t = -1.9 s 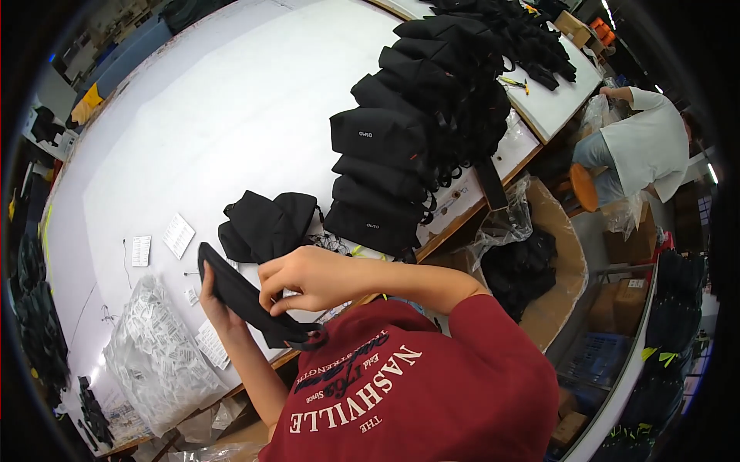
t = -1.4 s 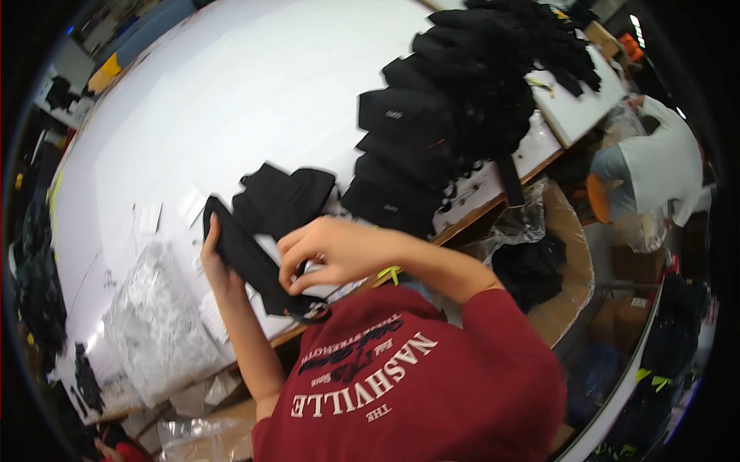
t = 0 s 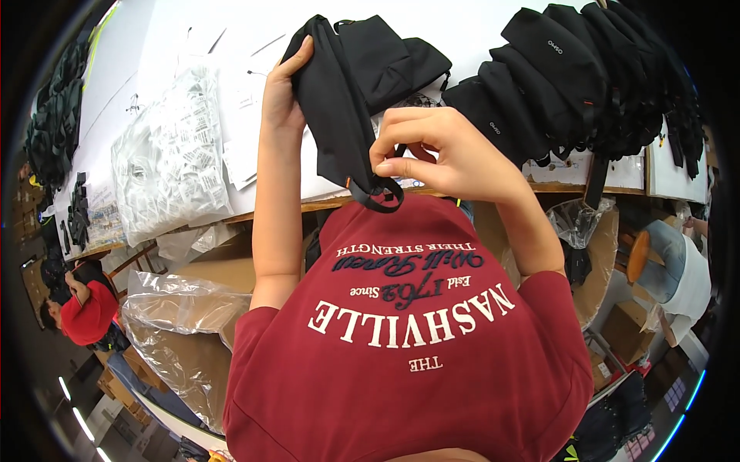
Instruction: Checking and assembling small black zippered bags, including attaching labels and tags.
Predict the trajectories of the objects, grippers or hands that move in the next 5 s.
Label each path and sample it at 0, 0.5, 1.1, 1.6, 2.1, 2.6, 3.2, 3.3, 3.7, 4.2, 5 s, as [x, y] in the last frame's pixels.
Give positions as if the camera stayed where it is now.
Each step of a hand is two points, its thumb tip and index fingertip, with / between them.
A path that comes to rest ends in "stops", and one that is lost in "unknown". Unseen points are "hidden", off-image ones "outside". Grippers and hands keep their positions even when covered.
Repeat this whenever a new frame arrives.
black zippered pouch: [335, 106] [369, 130] [377, 137] [559, 18] [549, 51] stops
black and white hang tag: hidden hidden hidden hidden [259, 142] [258, 143] [244, 139] [241, 129] [303, 115] [311, 122] [361, 131]
thin black tag string: hidden hidden hidden hidden hidden hidden [438, 76] [438, 81] [430, 91] [429, 60] [380, 112]
left hand: [300, 43]/[318, 39] [325, 139]/[289, 89] [324, 147]/[312, 130] [282, 134]/[264, 117] [280, 150]/[242, 132] [282, 152]/[232, 141] [265, 146]/[222, 131] [264, 142]/[219, 127] [313, 139]/[281, 99] [320, 135]/[294, 102] [361, 141]/[357, 128]
right hand: [385, 170]/[390, 166] [433, 120]/[416, 121] [436, 137]/[432, 110] [599, 85]/[612, 70] [508, 87]/[510, 79] [410, 115]/[418, 115] [440, 73]/[448, 79] [453, 62]/[452, 68] [439, 79]/[441, 79] [436, 58]/[439, 59] [383, 121]/[391, 118]

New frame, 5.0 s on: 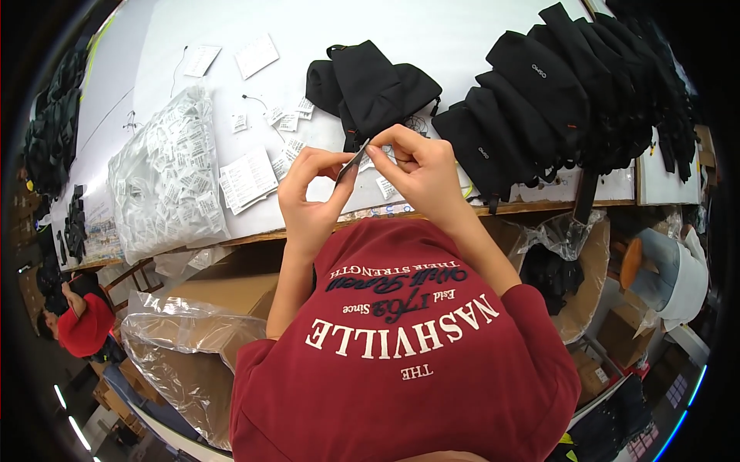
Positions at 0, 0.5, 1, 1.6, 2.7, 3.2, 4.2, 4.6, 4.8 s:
black zippered pouch: [410, 92] [410, 92] [410, 92] [403, 118] [404, 121] [405, 120] [426, 143] [421, 169] [416, 171]
black and white hang tag: [351, 163] [373, 207] [369, 175] hidden hidden hidden [410, 226] hidden hidden
thin black tag string: [370, 144] [381, 182] [366, 171] [385, 166] [396, 166] [396, 166] hidden hidden hidden
left hand: [351, 172]/[348, 160] [361, 189]/[368, 188] [358, 167]/[359, 162] [372, 165]/[377, 160] [385, 169]/[385, 167] [386, 170]/[385, 171] [381, 188]/[400, 170] [395, 178]/[404, 162] [395, 189]/[398, 174]
right hand: [373, 153]/[380, 149] [388, 183]/[392, 177] [377, 189]/[380, 193] [394, 174]/[395, 170] [409, 165]/[405, 154] [405, 164]/[406, 153] [435, 156]/[429, 157] [444, 189]/[455, 184] [443, 184]/[453, 181]

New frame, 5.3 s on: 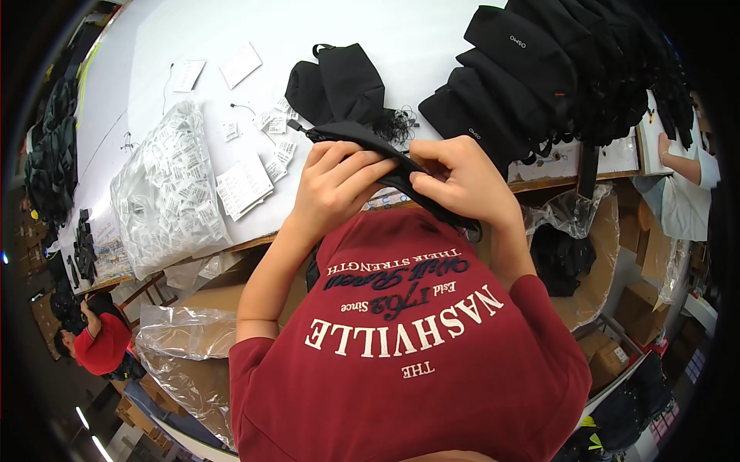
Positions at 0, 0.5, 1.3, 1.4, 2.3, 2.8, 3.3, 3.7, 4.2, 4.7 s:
black zippered pouch: [393, 165] [392, 167] [350, 235] [350, 236] [369, 178] [382, 196] [375, 190] [375, 171] [325, 148] [363, 154]
black and white hang tag: hidden hidden [484, 129] [482, 127] [396, 134] hidden hidden hidden hidden hidden
left hand: [379, 180]/[386, 160] [379, 183]/[389, 166] [331, 265]/[320, 255] [332, 261]/[321, 252] [360, 201]/[352, 186] [371, 198]/[367, 192] [286, 145]/[276, 139] [341, 157]/[326, 131] [318, 155]/[341, 132] [364, 158]/[360, 134]
right hand: [418, 178]/[433, 170] [418, 181]/[431, 178] [490, 129]/[490, 131] [493, 122]/[491, 127] [383, 132]/[408, 139] [388, 204]/[402, 187] [396, 200]/[405, 190] [397, 187]/[410, 178] [385, 151]/[393, 153] [413, 111]/[419, 107]

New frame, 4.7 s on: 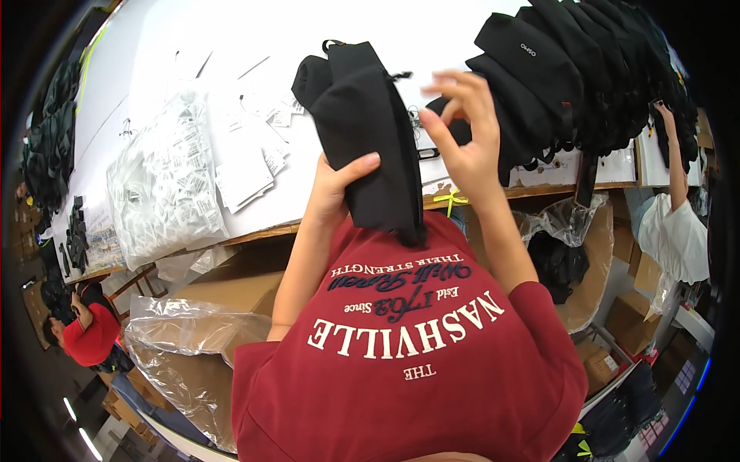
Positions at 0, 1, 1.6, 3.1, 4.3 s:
black zippered pouch: [370, 150] [336, 140] [332, 137] [377, 193] [505, 55]
left hand: [372, 154]/[368, 131] [301, 61]/[326, 70] [283, 71]/[310, 62] [312, 187]/[319, 167] [241, 178]/[204, 168]
right hand: [425, 109]/[431, 107] [376, 183]/[374, 176] [368, 198]/[367, 192] [447, 190]/[434, 168] [445, 110]/[445, 98]

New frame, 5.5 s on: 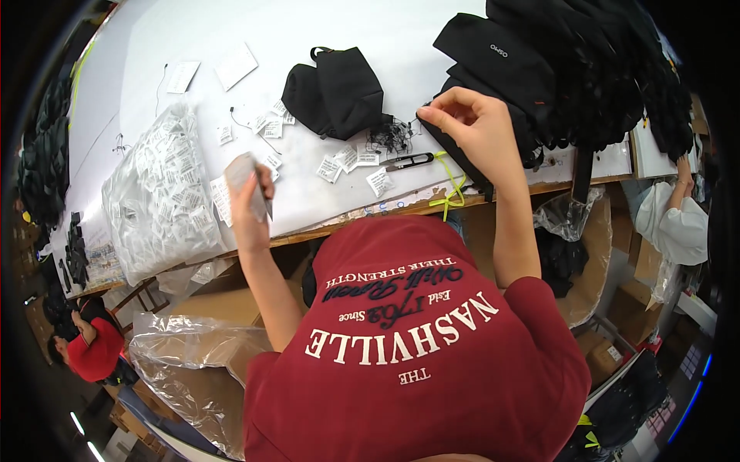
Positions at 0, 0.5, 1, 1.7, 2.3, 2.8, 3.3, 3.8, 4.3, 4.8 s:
black and white hang tag: [249, 185] [349, 138] [304, 143] [273, 161] [328, 157] [328, 167] [347, 170] [353, 171] [354, 174] [350, 178]
thin black tag string: [415, 122] [386, 124] [391, 135] hidden hidden [365, 150] [368, 155] [377, 148] [373, 159] hidden
left hand: [249, 173]/[251, 153] [381, 146]/[371, 119] [331, 142]/[322, 124] [293, 152]/[292, 139] [346, 159]/[345, 140] [348, 167]/[351, 153] [365, 170]/[365, 154] [369, 172]/[364, 156] [371, 174]/[367, 159] [363, 173]/[361, 158]
right hand: [423, 115]/[433, 117] [392, 126]/[396, 129] [394, 134]/[401, 138] [364, 155]/[368, 150] [360, 161]/[365, 156] [373, 157]/[375, 163] [368, 157]/[364, 164] [398, 123]/[389, 129] [378, 150]/[379, 158] [368, 167]/[377, 170]

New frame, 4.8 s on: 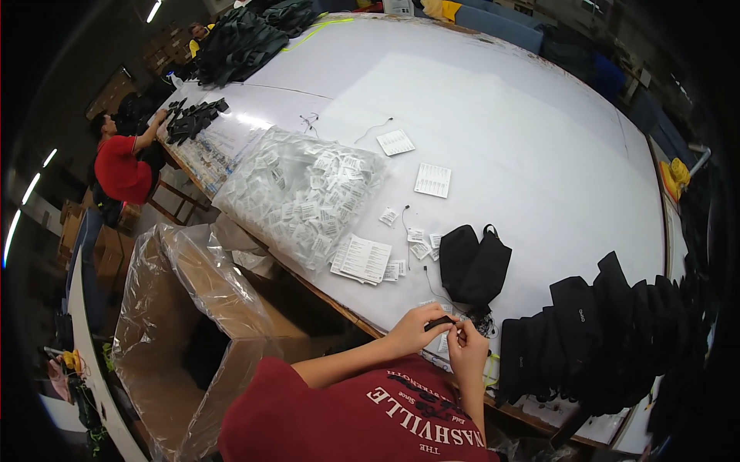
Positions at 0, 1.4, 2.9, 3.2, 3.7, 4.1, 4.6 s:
black zippered pouch: [488, 270] [488, 270] [548, 238] [487, 299] stops
black and white hang tag: [438, 323] [433, 353] [479, 352] hidden hidden hidden [457, 340]
thin black tag string: hidden [447, 327] hidden hidden hidden hidden [474, 329]
left hand: [449, 328]/[456, 318] [440, 325]/[441, 327] [537, 232]/[545, 225] [489, 303]/[490, 300] [467, 318]/[470, 317] [457, 320]/[460, 317] [458, 314]/[459, 312]
right hand: [454, 327]/[456, 333] [447, 333]/[446, 333] [492, 334]/[490, 337] [495, 327]/[494, 329] [478, 330]/[478, 329] [469, 330]/[470, 329] [480, 330]/[481, 326]

